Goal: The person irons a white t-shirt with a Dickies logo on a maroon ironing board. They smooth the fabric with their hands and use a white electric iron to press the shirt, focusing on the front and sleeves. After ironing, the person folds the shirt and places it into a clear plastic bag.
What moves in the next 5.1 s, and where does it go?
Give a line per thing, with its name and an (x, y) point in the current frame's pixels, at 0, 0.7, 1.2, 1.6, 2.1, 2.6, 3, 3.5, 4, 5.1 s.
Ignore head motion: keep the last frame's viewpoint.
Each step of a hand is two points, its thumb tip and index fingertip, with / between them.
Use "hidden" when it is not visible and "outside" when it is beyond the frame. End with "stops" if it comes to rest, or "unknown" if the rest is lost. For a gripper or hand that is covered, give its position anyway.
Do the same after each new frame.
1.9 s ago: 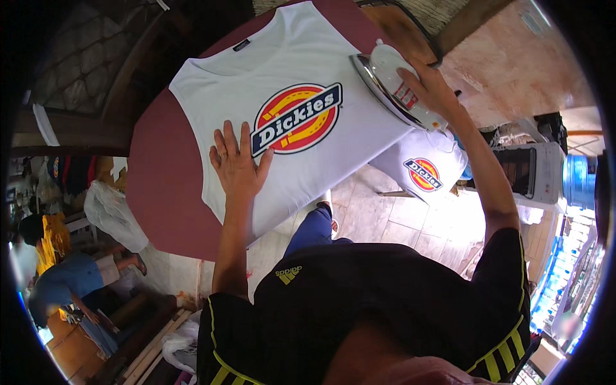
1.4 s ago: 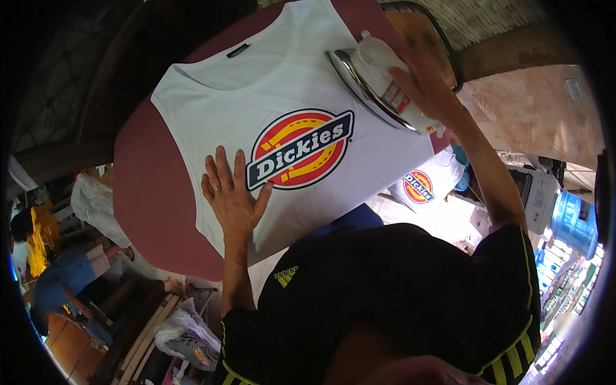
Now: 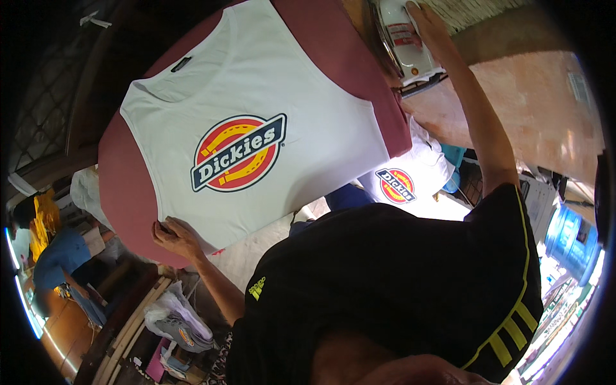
white electric iron: (402, 40) (410, 44) (410, 44) (410, 44) (410, 44) (410, 44) (410, 44) (410, 44) (410, 45) (302, 62)
white Dickies tank top: (236, 135) (237, 135) (254, 159) (248, 154) (246, 155) (242, 161) (248, 164) (249, 155) (249, 155) (250, 146)
left hand: (168, 217)/(155, 222) (173, 221)/(172, 224) (195, 254)/(192, 254) (200, 170)/(183, 159) (156, 125)/(146, 114) (161, 124)/(151, 114) (190, 132)/(161, 118) (315, 69)/(295, 39) (295, 57)/(285, 32) (253, 38)/(253, 35)
right hand: (407, 8)/(408, 16) (371, 113)/(383, 110) (407, 150)/(410, 132) (302, 98)/(296, 86) (208, 123)/(196, 112) (163, 114)/(156, 108) (279, 45)/(271, 40) (321, 51)/(308, 29) (416, 23)/(416, 28) (284, 35)/(298, 22)

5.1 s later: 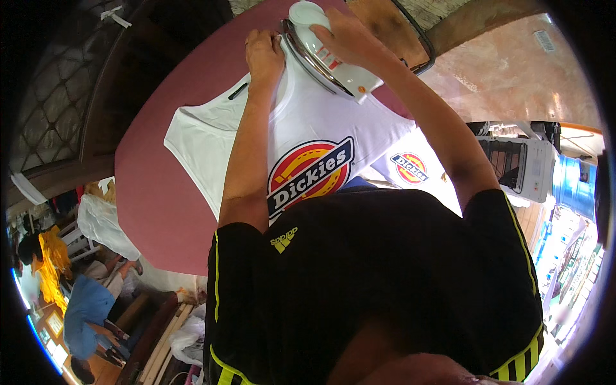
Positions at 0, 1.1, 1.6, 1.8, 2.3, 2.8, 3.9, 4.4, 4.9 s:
white electric iron: (327, 56) (358, 88) (370, 108) (344, 77) (318, 57) (313, 79) (291, 106) (253, 137) (249, 143)
white Dickies tank top: (287, 135) (293, 128) (293, 131) (290, 129) (284, 139) (284, 141) (276, 152) (274, 162) (274, 162)
left hand: (277, 38)/(276, 35) (272, 31)/(270, 29) (268, 33)/(267, 32) (271, 32)/(270, 30) (184, 113)/(176, 107) (181, 104)/(172, 109) (178, 98)/(171, 110) stops
right hand: (315, 30)/(323, 21) (354, 72)/(362, 59) (375, 98)/(383, 88) (346, 60)/(353, 47) (307, 37)/(316, 28) (320, 76)/(306, 56) (300, 104)/(287, 86) (246, 143)/(247, 121) (241, 152)/(244, 129)

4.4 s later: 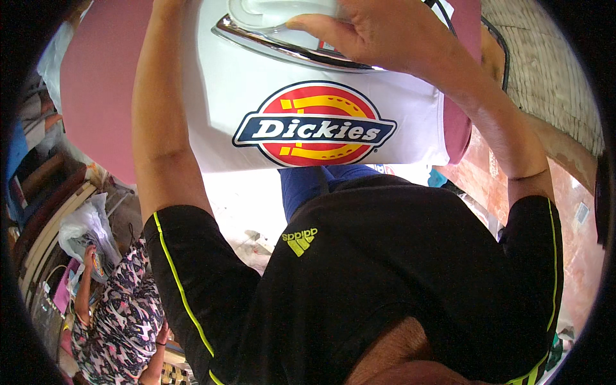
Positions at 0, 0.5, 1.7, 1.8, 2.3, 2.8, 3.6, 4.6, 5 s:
white electric iron: (303, 31) (289, 36) outside outside outside outside outside (189, 92) (172, 135)
white Dickies tank top: (314, 79) (314, 79) (310, 72) (310, 70) (310, 70) (310, 70) (318, 72) (293, 74) (308, 69)
left hand: outside outside outside outside outside outside outside (156, 135)/(152, 147) (142, 167)/(136, 166)
right hand: (302, 27)/(328, 5) (283, 32)/(311, 11) outside outside outside outside outside (205, 83)/(197, 49) (176, 133)/(167, 104)

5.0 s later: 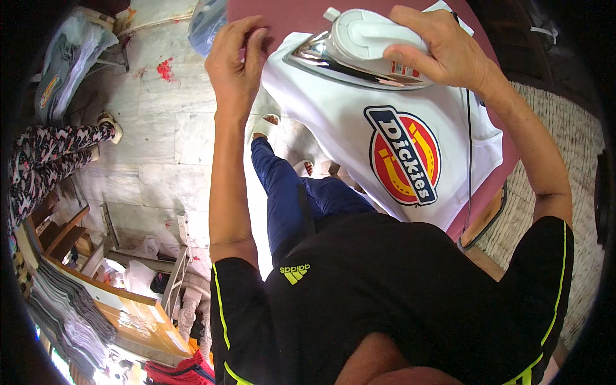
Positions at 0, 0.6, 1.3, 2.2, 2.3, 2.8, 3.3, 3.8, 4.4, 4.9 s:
white electric iron: (371, 53) (390, 38) (516, 143) (489, 118) (489, 117) (484, 153) (481, 165) (466, 181) (471, 187) (466, 189)
left hand: (264, 30)/(261, 23) (309, 82)/(319, 80) (447, 207)/(463, 194) (436, 202)/(456, 180) (435, 202)/(456, 180) (442, 138)/(450, 115) (439, 78)/(448, 47) (437, 79)/(448, 46) (434, 94)/(447, 47) (438, 118)/(451, 79)
right hand: (390, 59)/(401, 43) (389, 19)/(393, 11) (528, 134)/(525, 130) (502, 112)/(501, 110) (502, 109)/(502, 108) (494, 150)/(497, 141) (487, 167)/(487, 158) (473, 196)/(476, 182) (475, 201)/(482, 186) (468, 202)/(475, 186)

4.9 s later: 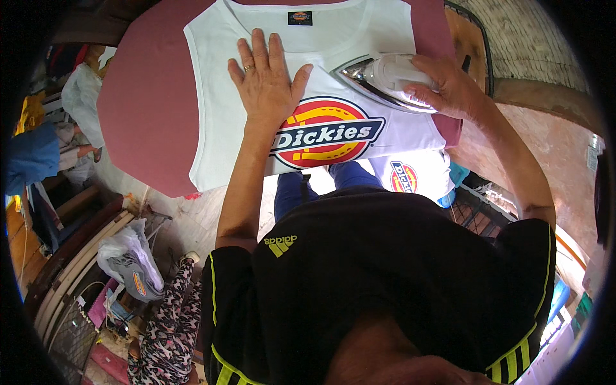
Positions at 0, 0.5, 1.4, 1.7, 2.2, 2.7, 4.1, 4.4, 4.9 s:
white electric iron: (393, 82) (389, 82) (293, 63) (263, 44) (241, 53) (237, 27) (441, 60) (376, 66) (349, 60)
left hand: (308, 65)/(272, 34) (289, 56)/(244, 39) (210, 59)/(196, 41) (200, 60)/(186, 44) (198, 51)/(185, 41) (204, 22)/(197, 20) (301, 74)/(266, 42) (360, 140)/(347, 104) (363, 145)/(361, 120)
right hand: (405, 90)/(401, 64) (396, 86)/(396, 60) (269, 45)/(285, 23) (224, 13)/(245, 3) (208, 19)/(226, 21) outside (443, 40)/(440, 35) (379, 59)/(378, 42) (340, 60)/(341, 35)

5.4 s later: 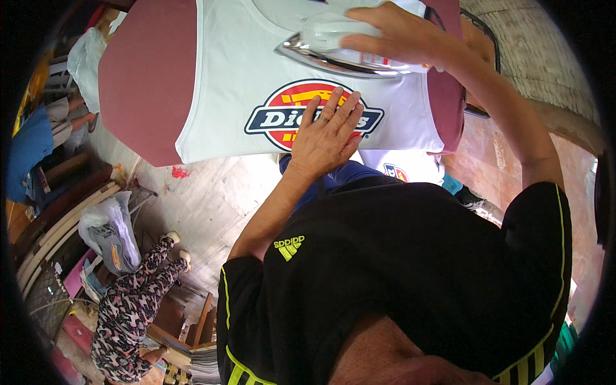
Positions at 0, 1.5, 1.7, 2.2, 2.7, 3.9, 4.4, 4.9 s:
white electric iron: (351, 48) (426, 89) (423, 133) (419, 136) (417, 155) (477, 77) (485, 69) (493, 56)
left hand: (356, 137)/(360, 110) (361, 115)/(366, 79) (362, 111)/(367, 76) (351, 127)/(337, 89) (255, 134)/(221, 113) (190, 134)/(168, 121) stops
right hand: (352, 43)/(358, 18) (443, 68)/(445, 57) (441, 118)/(450, 98) (438, 114)/(439, 105) (434, 144)/(438, 135) (496, 51)/(490, 62) (503, 48)/(496, 59) (509, 34)/(500, 41)

